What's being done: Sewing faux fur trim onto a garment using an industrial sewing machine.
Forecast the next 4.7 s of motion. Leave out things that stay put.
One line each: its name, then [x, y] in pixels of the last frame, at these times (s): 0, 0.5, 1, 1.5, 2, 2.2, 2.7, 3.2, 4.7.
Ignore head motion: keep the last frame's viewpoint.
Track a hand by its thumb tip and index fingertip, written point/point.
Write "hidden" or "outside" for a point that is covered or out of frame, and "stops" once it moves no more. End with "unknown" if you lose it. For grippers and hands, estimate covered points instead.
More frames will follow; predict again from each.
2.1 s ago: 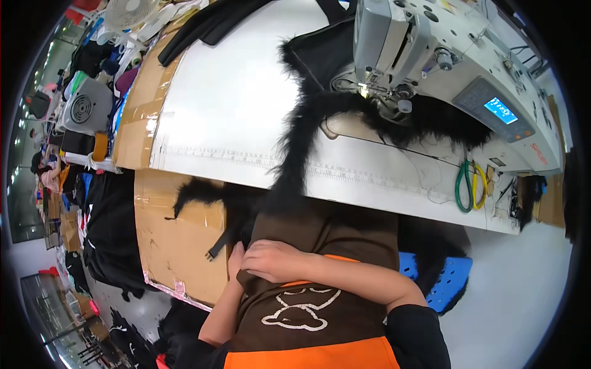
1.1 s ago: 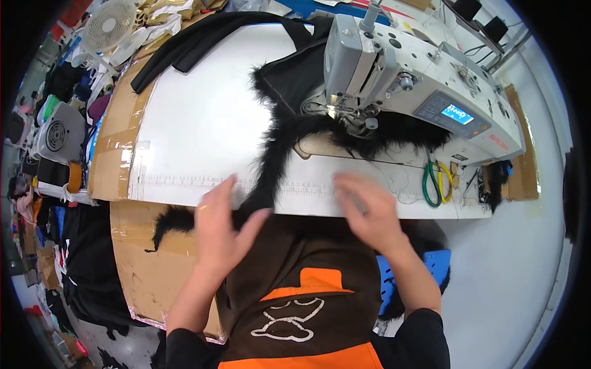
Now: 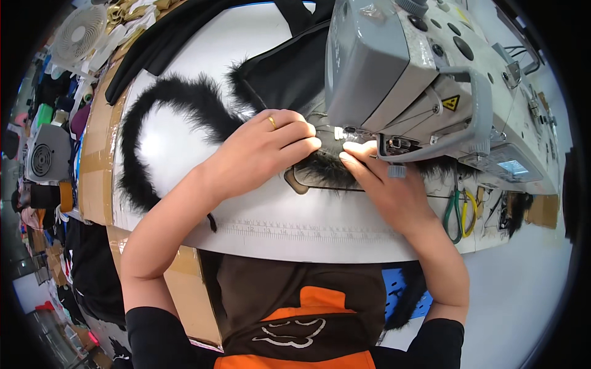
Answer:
black faux fur trim strip: [211, 111] [208, 106] [213, 107] [214, 101] [220, 93] [220, 94] [213, 90] [210, 88] [217, 85]
black long-sleeved garment: [291, 76] [286, 74] [290, 100] [287, 100] [284, 101] [284, 101] [287, 98] [286, 100] [281, 95]
left hand: [291, 158]/[315, 143] [288, 147]/[302, 135] [302, 182]/[319, 164] [293, 177]/[306, 161] [284, 180]/[303, 156] [291, 181]/[311, 157] [291, 173]/[308, 153] [291, 174]/[307, 155] [294, 170]/[313, 151]
right hand: [366, 178]/[349, 158] [378, 167]/[360, 154] [393, 180]/[389, 165] [374, 193]/[358, 173] [377, 196]/[365, 178] [378, 192]/[364, 175] [374, 183]/[357, 165] [372, 194]/[360, 156] [381, 179]/[364, 163]

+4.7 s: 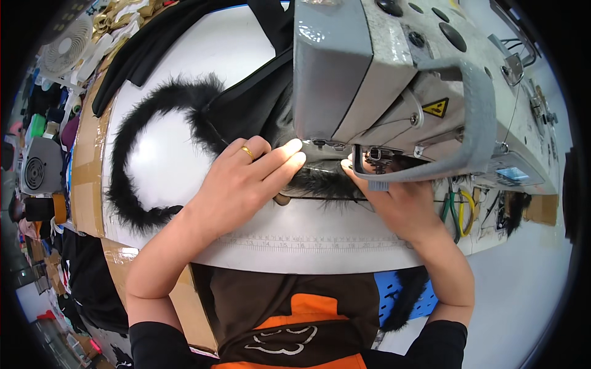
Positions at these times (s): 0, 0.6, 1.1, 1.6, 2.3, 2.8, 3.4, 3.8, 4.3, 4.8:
black long-sleeved garment: [260, 101] [260, 103] [268, 102] [265, 103] [270, 107] [270, 98] [271, 94] stops
left hand: [276, 179]/[295, 159] [277, 182]/[296, 161] [278, 184]/[298, 161] [276, 186]/[295, 163] [278, 190]/[295, 170] [285, 178]/[301, 160] [285, 177]/[297, 160] [287, 169]/[308, 151] stops
right hand: [369, 184]/[352, 168] [375, 184]/[356, 158] [380, 190]/[345, 167] [384, 190]/[351, 169] [389, 186]/[356, 165] [390, 178]/[376, 158] [388, 178]/[390, 171] [395, 182]/[386, 165] [395, 173]/[380, 160] [394, 169]/[378, 155]

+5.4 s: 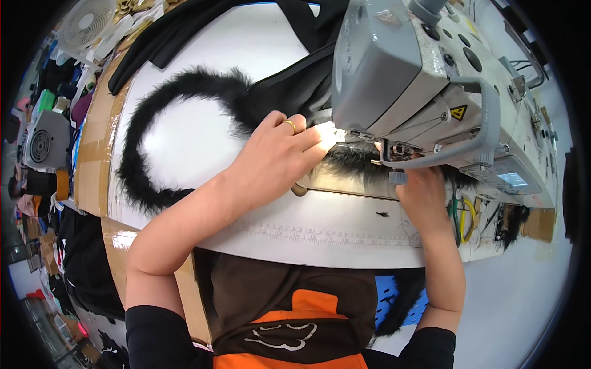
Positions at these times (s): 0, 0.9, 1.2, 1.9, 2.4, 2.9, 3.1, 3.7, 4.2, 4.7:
black faux fur trim strip: [220, 87] [225, 90] [224, 88] [229, 86] [224, 100] [226, 104] [232, 101] [233, 101] [231, 104] [232, 108]
black long-sleeved garment: [297, 88] [303, 86] [304, 82] [313, 64] [303, 76] [304, 84] [309, 81] [305, 86] [303, 89] [307, 91]
left hand: [305, 158]/[321, 144] [306, 157]/[321, 143] [298, 145]/[309, 137] [296, 117]/[311, 105] [281, 146]/[306, 126] [277, 152]/[297, 128] [288, 149]/[302, 132] [293, 160]/[313, 145] [296, 158]/[316, 142] [297, 174]/[321, 144]
right hand: [404, 172]/[390, 158] [391, 179]/[364, 159] [394, 177]/[368, 158] [386, 184]/[357, 154] [389, 181]/[356, 158] [392, 188]/[364, 163] [385, 185]/[374, 173] [386, 179]/[369, 162] [384, 180]/[362, 157] [388, 176]/[385, 165]

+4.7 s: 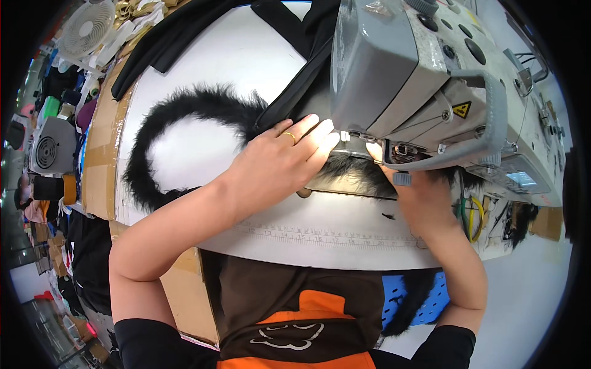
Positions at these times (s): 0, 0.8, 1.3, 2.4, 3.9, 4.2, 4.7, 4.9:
black faux fur trim strip: [235, 111] [236, 111] [240, 113] [238, 113] [247, 111] stops
left hand: [301, 175]/[325, 144] [303, 162]/[329, 145] [305, 158]/[329, 143] [309, 160]/[325, 148] [305, 161]/[311, 155] [306, 161]/[315, 153] [307, 155]/[328, 145] [307, 157]/[326, 147]
right hand: [394, 175]/[391, 164] [399, 175]/[387, 161] [400, 175]/[388, 157] [395, 185]/[372, 155] [405, 176]/[392, 166] [410, 177]/[394, 165] [410, 178]/[395, 163] [406, 181]/[393, 160]

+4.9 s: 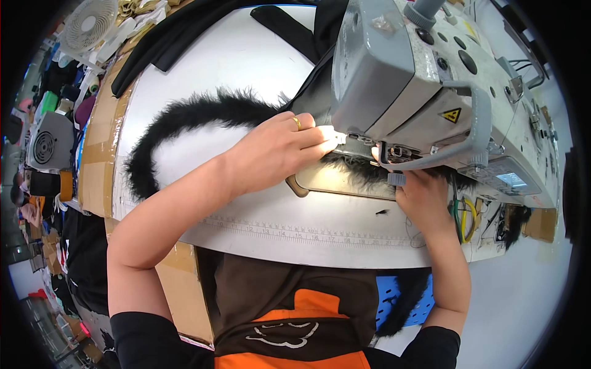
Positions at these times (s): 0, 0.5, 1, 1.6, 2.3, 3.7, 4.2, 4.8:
black faux fur trim strip: [248, 111] [244, 110] [240, 107] [201, 156] [220, 146] [230, 136] [221, 137] [217, 134]
black long-sleeved garment: [318, 92] [318, 90] [322, 89] [319, 106] [319, 109] [324, 108] [330, 133] [330, 141]
left hand: [304, 158]/[323, 149] [304, 152]/[316, 147] [303, 159]/[324, 144] [281, 153]/[300, 131] [300, 160]/[315, 150] [307, 161]/[315, 152] [301, 141]/[321, 129] [295, 137]/[314, 129]
right hand: [401, 183]/[388, 162] [403, 178]/[388, 161] [393, 186]/[369, 156] [386, 179]/[366, 157] [384, 177]/[372, 162] [397, 179]/[389, 163] [393, 173]/[383, 166] [384, 178]/[354, 153]

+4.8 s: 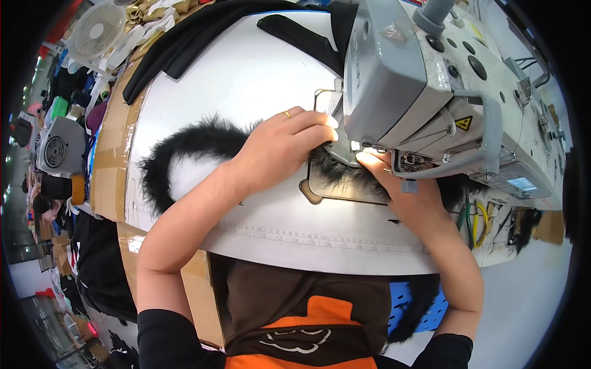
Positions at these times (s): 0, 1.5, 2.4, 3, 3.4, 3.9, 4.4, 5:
black faux fur trim strip: [229, 141] [239, 139] [242, 138] [245, 137] [243, 139] [245, 138] stops
black long-sleeved garment: [342, 148] [357, 158] [355, 158] [330, 148] [353, 160] [361, 158] stops
left hand: [306, 144]/[325, 136] [313, 166]/[340, 154] [308, 164]/[337, 150] [305, 165]/[339, 157] [306, 166]/[343, 155] [325, 165]/[345, 152] stops
right hand: [395, 184]/[366, 159] [412, 191]/[389, 167] [412, 187]/[392, 164] [410, 187]/[393, 167] [409, 188]/[389, 163] [413, 196]/[393, 171] [408, 194]/[406, 179] [405, 188]/[401, 185]

